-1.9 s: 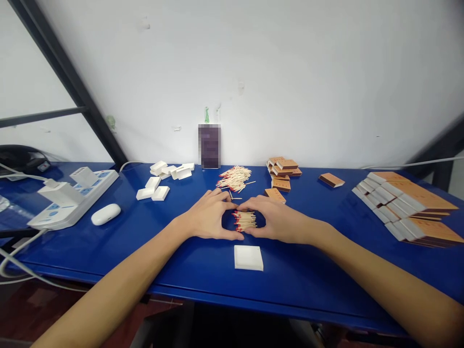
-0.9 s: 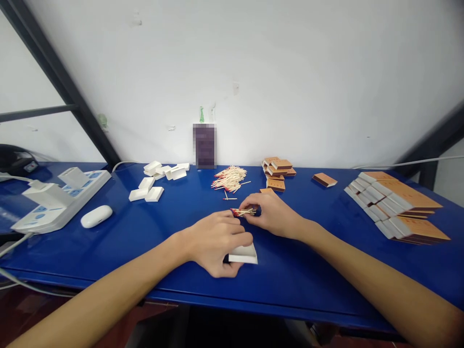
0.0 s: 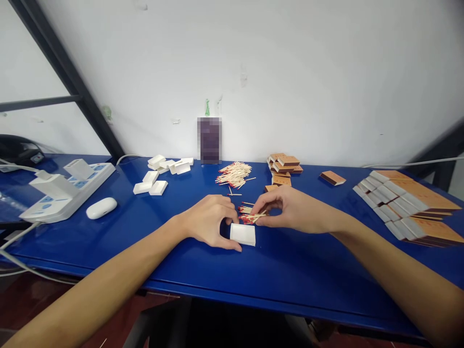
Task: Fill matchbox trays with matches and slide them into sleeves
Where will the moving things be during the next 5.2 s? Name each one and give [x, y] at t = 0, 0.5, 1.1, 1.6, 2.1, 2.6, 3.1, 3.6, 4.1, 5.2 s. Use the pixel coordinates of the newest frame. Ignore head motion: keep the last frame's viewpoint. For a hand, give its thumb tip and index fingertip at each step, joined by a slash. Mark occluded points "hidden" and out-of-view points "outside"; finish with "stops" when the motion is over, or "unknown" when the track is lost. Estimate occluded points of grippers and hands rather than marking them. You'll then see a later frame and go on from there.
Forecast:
bundle of red-tipped matches: [252, 217] [244, 233] [245, 233] [247, 231] [247, 232] [247, 227] [244, 230] stops
left hand: [243, 254]/[234, 230] [249, 255]/[232, 231] [238, 242]/[239, 233] [243, 232]/[238, 233] [248, 242]/[257, 230] [251, 240]/[254, 229] [250, 246]/[242, 220] [251, 241]/[233, 223] [251, 241]/[233, 222] [248, 241]/[229, 222]
right hand: [254, 224]/[250, 222] [244, 237]/[241, 243] [253, 214]/[247, 208] [254, 214]/[248, 214] [256, 210]/[251, 212] [257, 204]/[252, 206] [247, 229]/[246, 236] [245, 228]/[242, 233] [246, 227]/[244, 230] [249, 210]/[249, 217]

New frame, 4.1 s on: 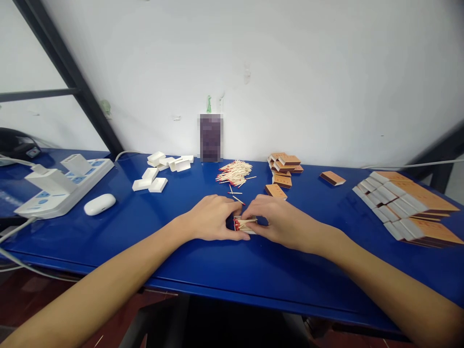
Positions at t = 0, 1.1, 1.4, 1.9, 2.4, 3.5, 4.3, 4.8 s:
left hand: [251, 240]/[233, 221] [248, 240]/[229, 221] [245, 241]/[228, 221] [245, 238]/[252, 226] [245, 236]/[248, 224] [244, 234]/[234, 217] [233, 218]/[236, 221] [234, 215]/[234, 216]
right hand: [246, 225]/[244, 229] [250, 208]/[249, 215] [248, 202]/[243, 201] [251, 203]/[250, 208] [249, 196]/[242, 199] [244, 215]/[247, 218] [247, 220]/[248, 226] [247, 219]/[249, 225]

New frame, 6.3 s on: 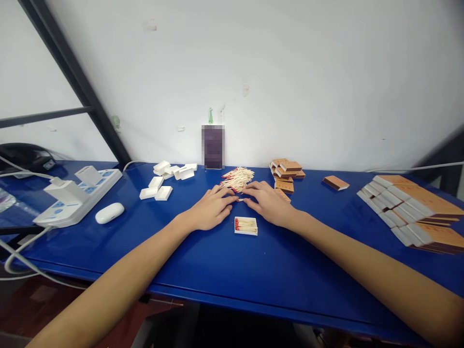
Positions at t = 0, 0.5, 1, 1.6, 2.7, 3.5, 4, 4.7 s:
small pinch of matches: [241, 199] [241, 199] [239, 200] [252, 212] [245, 225] hidden hidden hidden
left hand: [232, 207]/[240, 201] [230, 205]/[239, 199] [229, 204]/[242, 199] [231, 203]/[229, 207] [251, 243]/[241, 224] [242, 225]/[241, 224] [247, 230]/[243, 224] [229, 201]/[231, 198]
right hand: [245, 199]/[241, 194] [245, 199]/[242, 196] [245, 198]/[244, 200] [257, 213]/[256, 215] [247, 233]/[252, 232] [252, 229]/[254, 227] [255, 227]/[250, 226] [250, 196]/[244, 195]

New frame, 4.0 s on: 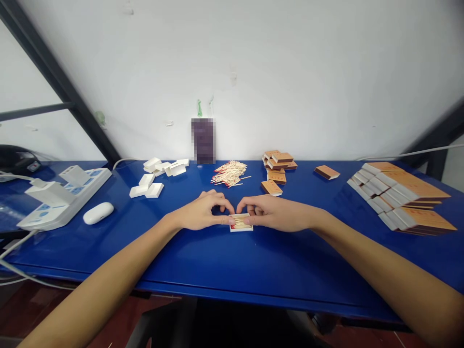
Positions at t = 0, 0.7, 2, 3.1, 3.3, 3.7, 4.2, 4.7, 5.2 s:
white matchbox tray: [241, 222] [240, 222] [240, 222] [237, 224] [237, 224] [240, 225] [241, 225] [242, 224] [230, 205]
bundle of red-tipped matches: [241, 222] [240, 221] [240, 221] [236, 223] [236, 223] [240, 225] [241, 224] [242, 224] [230, 205]
orange matchbox sleeve: [271, 188] [271, 188] [271, 188] [271, 188] [271, 188] [271, 188] [270, 189] [268, 189] [248, 205]
small pinch of matches: hidden [232, 186] [237, 200] [234, 220] [233, 220] hidden hidden hidden hidden
left hand: [237, 223]/[234, 218] [220, 196]/[223, 193] [220, 197]/[223, 192] [236, 235]/[230, 221] [235, 236]/[229, 221] [235, 239]/[230, 222] [238, 239]/[230, 221] [240, 242]/[240, 214] [229, 214]/[230, 197]
right hand: [245, 220]/[241, 220] [242, 190]/[236, 189] [243, 199]/[238, 203] [236, 225]/[233, 229] [236, 220]/[234, 225] [243, 204]/[242, 208] [250, 217]/[255, 222] [265, 186]/[273, 185] [252, 213]/[249, 204]

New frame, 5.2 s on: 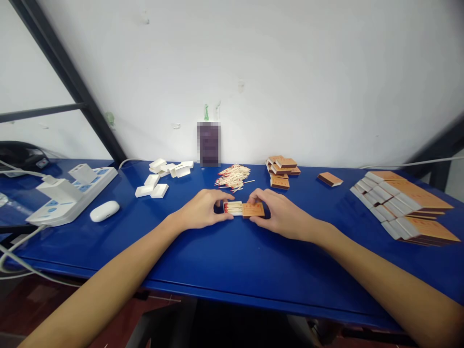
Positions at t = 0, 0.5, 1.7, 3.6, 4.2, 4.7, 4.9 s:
orange matchbox sleeve: [253, 209] [247, 214] outside [428, 225] stops
white matchbox tray: [160, 190] [160, 190] [160, 190] [219, 229] [239, 220] stops
orange matchbox sleeve: [330, 179] [330, 179] [330, 179] [436, 237] [271, 208] [267, 200] [267, 200]
left hand: [233, 217]/[234, 200] [237, 226]/[245, 205] [241, 225]/[246, 202] [219, 239]/[226, 235] [245, 228]/[244, 223] [221, 193]/[224, 191] [221, 195]/[221, 197]
right hand: [256, 217]/[252, 207] [244, 227]/[252, 216] outside/[445, 219] [435, 247]/[415, 246] [260, 202]/[248, 198] [241, 194]/[237, 193] [250, 193]/[245, 194]

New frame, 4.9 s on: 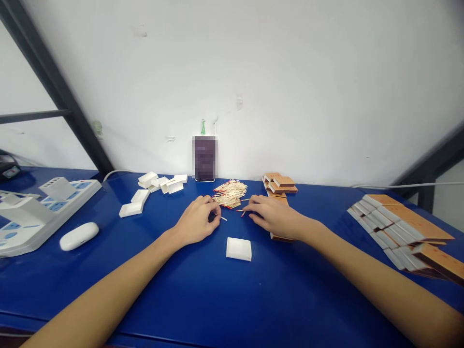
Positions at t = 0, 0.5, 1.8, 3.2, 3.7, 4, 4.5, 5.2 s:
white matchbox tray: [239, 249] [239, 248] [239, 254] [239, 252] [241, 260] stops
left hand: [218, 215]/[219, 218] [241, 244]/[239, 247] [235, 272]/[237, 247] [242, 274]/[232, 249] [222, 216]/[223, 211] [223, 219]/[229, 210] stops
right hand: [250, 213]/[244, 214] [251, 211]/[252, 215] [242, 210]/[243, 214] [248, 214]/[249, 220] [257, 227]/[251, 229] [244, 216]/[237, 213] [239, 217]/[233, 218] [242, 215]/[233, 213]

